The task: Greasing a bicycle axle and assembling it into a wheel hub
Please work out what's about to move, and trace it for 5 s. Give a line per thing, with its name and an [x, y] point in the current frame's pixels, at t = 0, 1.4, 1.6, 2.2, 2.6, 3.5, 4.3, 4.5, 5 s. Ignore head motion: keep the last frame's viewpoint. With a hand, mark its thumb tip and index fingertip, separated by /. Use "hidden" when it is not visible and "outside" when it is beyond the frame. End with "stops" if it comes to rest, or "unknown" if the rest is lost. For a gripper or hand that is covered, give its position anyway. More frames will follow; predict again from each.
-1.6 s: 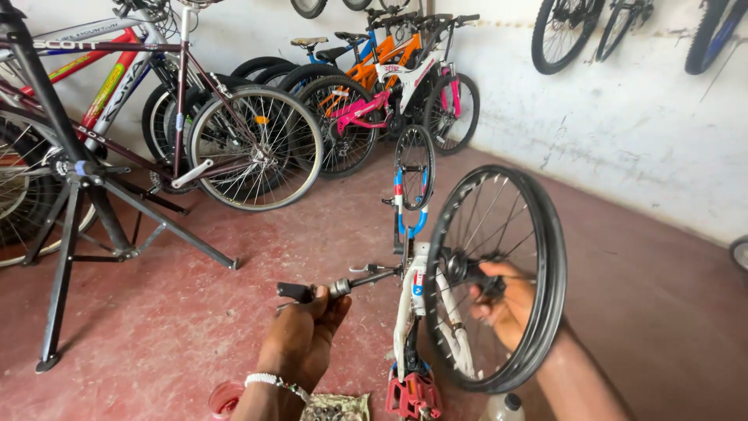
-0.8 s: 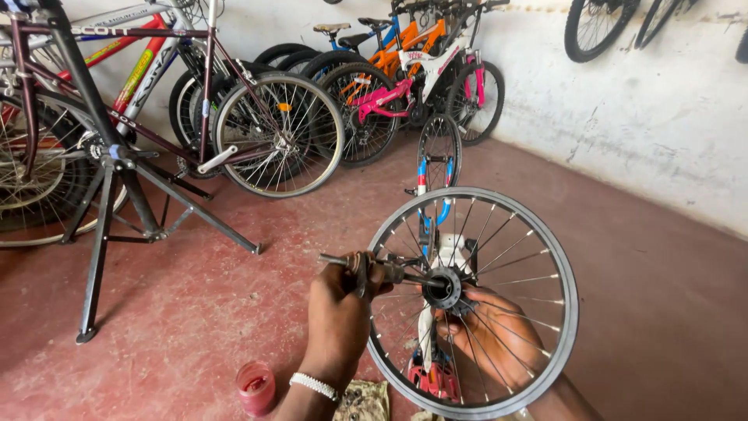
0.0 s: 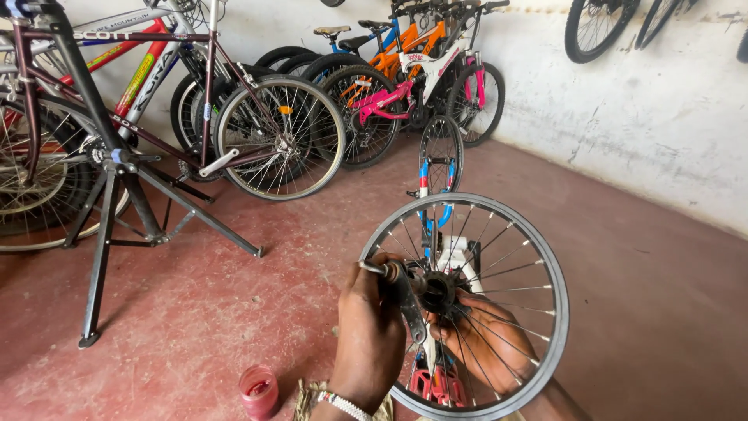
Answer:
small black spoked wheel with hub: [458, 304] [435, 294] [434, 291] [437, 298] [434, 302] [366, 302] [352, 311] [347, 312] [349, 303]
steel axle with bearing and brake arm: [397, 281] [383, 292] [381, 288] [390, 282] [385, 294] [369, 293] [362, 300] [358, 305] [352, 296]
left hand: [383, 309]/[405, 265] [404, 288]/[402, 283] [401, 290]/[396, 276] [404, 311]/[396, 257] [371, 284]/[396, 274] [346, 287]/[385, 286] [332, 294]/[343, 294] [331, 295]/[342, 296] [334, 285]/[350, 295]
right hand: [458, 301]/[445, 287] [457, 330]/[453, 311] [449, 312]/[447, 292] [430, 288]/[433, 276] [430, 292]/[432, 271] [409, 300]/[388, 249] [393, 309]/[380, 262] [391, 316]/[372, 272] [388, 290]/[383, 271]

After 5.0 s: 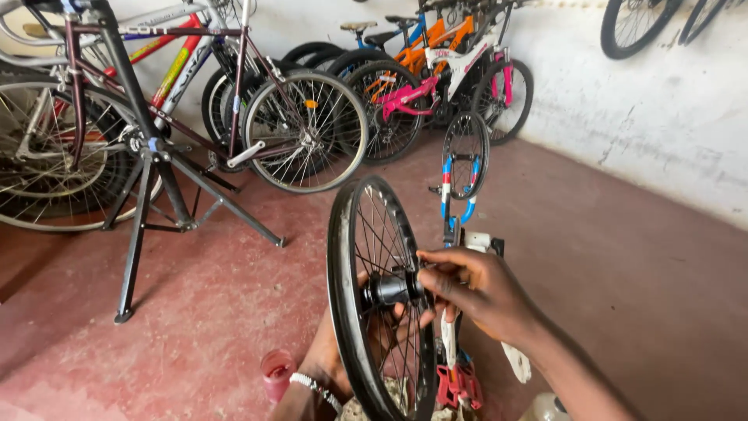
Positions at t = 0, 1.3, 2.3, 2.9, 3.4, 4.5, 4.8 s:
small black spoked wheel with hub: [383, 295] [395, 297] [380, 289] [378, 309] [377, 311] [434, 282] [433, 282]
steel axle with bearing and brake arm: [386, 289] [362, 295] [389, 282] [403, 283] [402, 286] [388, 281] [386, 283]
left hand: [368, 277]/[385, 287] [349, 265]/[382, 284] [344, 256]/[376, 281] [361, 301]/[393, 312] [363, 302]/[398, 313] [398, 302]/[388, 287] [367, 294]/[376, 266]
right hand: [424, 284]/[417, 266] [419, 280]/[410, 255] [428, 267]/[414, 256] [411, 311]/[412, 260] [393, 314]/[407, 267] [440, 268]/[436, 265] [436, 267]/[428, 268]

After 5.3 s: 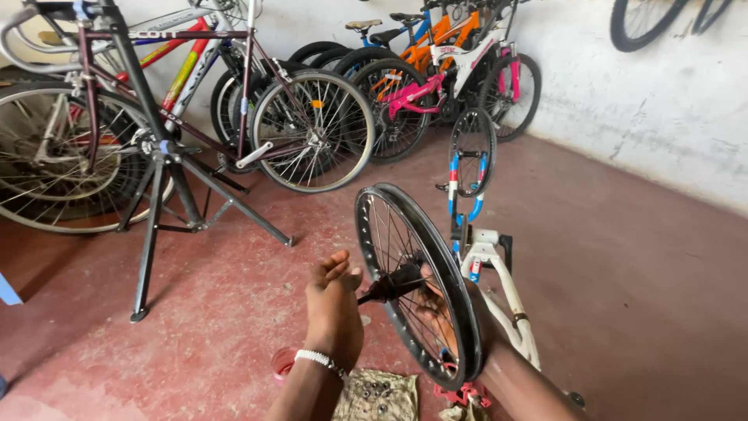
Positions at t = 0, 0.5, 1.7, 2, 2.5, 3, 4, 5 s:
small black spoked wheel with hub: [417, 284] [388, 286] [455, 301] [477, 299] [469, 299] [489, 263] [485, 287] [476, 276]
steel axle with bearing and brake arm: [376, 292] [390, 272] [463, 276] [479, 270] [471, 280] [451, 276] [434, 269] [429, 275]
left hand: [354, 277]/[344, 260] [359, 291]/[356, 272] [429, 299]/[430, 300] [457, 291]/[459, 288] [451, 291]/[461, 282] [446, 277]/[449, 255] [436, 249]/[437, 266] [431, 265]/[437, 270]
right hand: [439, 274]/[424, 271] [398, 268]/[399, 257] [474, 247]/[484, 233] [498, 241]/[490, 237] [483, 268]/[477, 254] [510, 240]/[495, 243] [486, 262]/[488, 263] [479, 257]/[476, 273]

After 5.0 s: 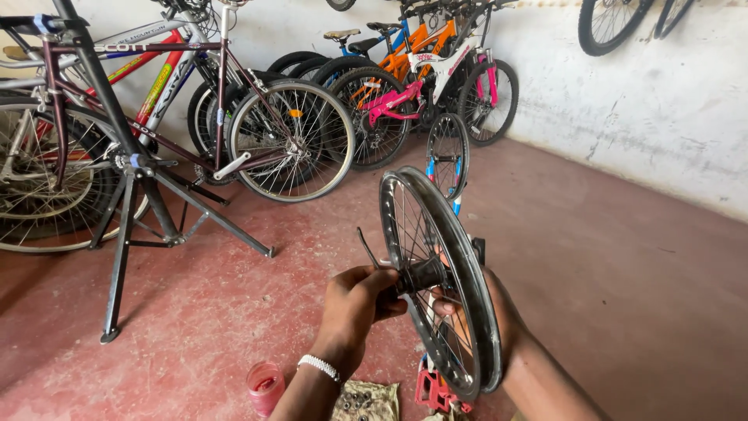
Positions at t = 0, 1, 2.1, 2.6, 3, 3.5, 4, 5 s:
small black spoked wheel with hub: [438, 281] [413, 282] [407, 268] [418, 269] [447, 254] [484, 237] [463, 307] [461, 318]
steel axle with bearing and brake arm: [392, 282] [385, 301] [377, 293] [398, 292] [393, 294] [350, 290] [300, 273] [344, 275]
left hand: [392, 271]/[399, 276] [380, 283]/[384, 285] [376, 275]/[385, 272] [395, 275]/[396, 274] [388, 283]/[401, 276] [343, 279]/[333, 288] [290, 268]/[290, 273] [337, 271]/[336, 271]
right hand: [441, 262]/[439, 278] [403, 243]/[415, 248] [396, 236]/[401, 251] [410, 227]/[427, 229] [440, 222]/[437, 228] [480, 215]/[486, 225] [441, 285]/[465, 265] [365, 280]/[366, 249]

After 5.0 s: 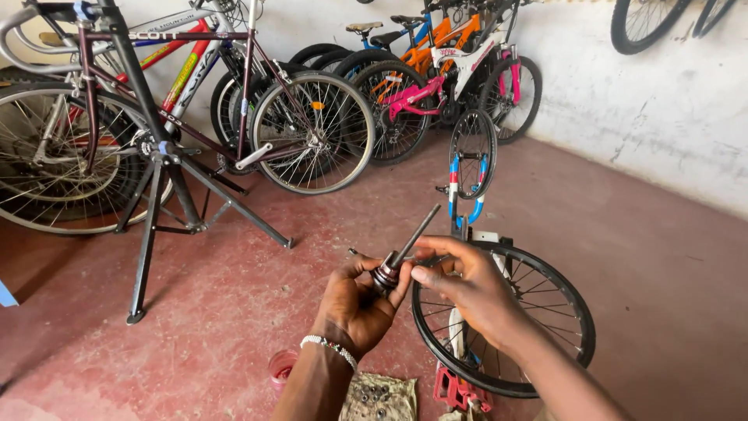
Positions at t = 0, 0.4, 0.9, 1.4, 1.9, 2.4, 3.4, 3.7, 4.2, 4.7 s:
steel axle with bearing and brake arm: [390, 269] [380, 262] [381, 270] [384, 272] [375, 266] [379, 268] [391, 278] [394, 278] stops
left hand: [383, 265]/[382, 265] [370, 259]/[379, 258] [376, 265]/[394, 263] [371, 273]/[381, 274] [370, 263]/[380, 268] [372, 264]/[382, 269] [382, 278]/[391, 283] [385, 278]/[393, 283] [390, 274]/[395, 284] [388, 277]/[403, 279]
right hand: [416, 275]/[413, 244] [399, 285]/[406, 280] [377, 302]/[384, 285] [388, 300]/[397, 302] [407, 291]/[405, 285] [401, 276]/[399, 259] [402, 286]/[398, 265] [405, 287]/[393, 253] [401, 292]/[392, 258] [403, 291]/[394, 267]

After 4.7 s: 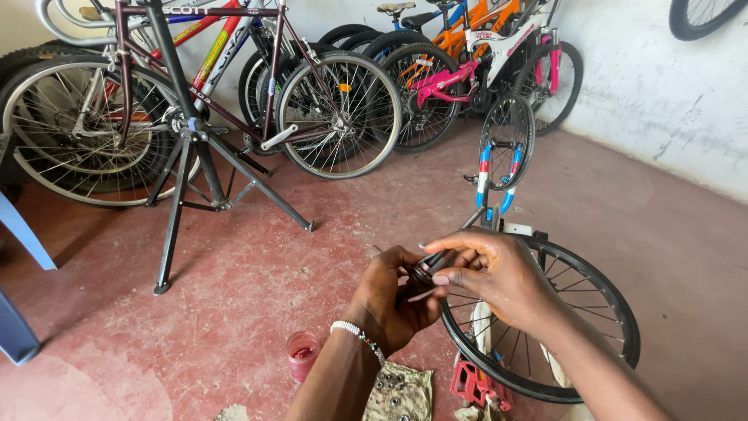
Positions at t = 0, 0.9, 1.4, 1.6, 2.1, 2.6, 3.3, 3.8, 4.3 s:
small black spoked wheel with hub: [540, 313] [540, 313] [540, 313] [540, 313] [540, 313] [540, 313] [541, 311] [541, 270] [541, 267]
steel axle with bearing and brake arm: [428, 268] [440, 260] [448, 274] [447, 270] [435, 279] [420, 270] [404, 279] [368, 264] [370, 266]
left hand: [418, 262]/[434, 265] [423, 255]/[442, 261] [437, 264]/[454, 273] [436, 262]/[453, 268] [441, 262]/[441, 270] [413, 261]/[416, 266] [401, 268]/[410, 274] [371, 264]/[380, 260] [369, 270]/[379, 268]
right hand: [434, 277]/[426, 252] [443, 268]/[448, 243] [458, 268]/[455, 255] [457, 265]/[445, 251] [460, 244]/[453, 261] [523, 240]/[519, 272] [523, 305]/[575, 298] [550, 257]/[562, 232] [546, 259]/[563, 290]

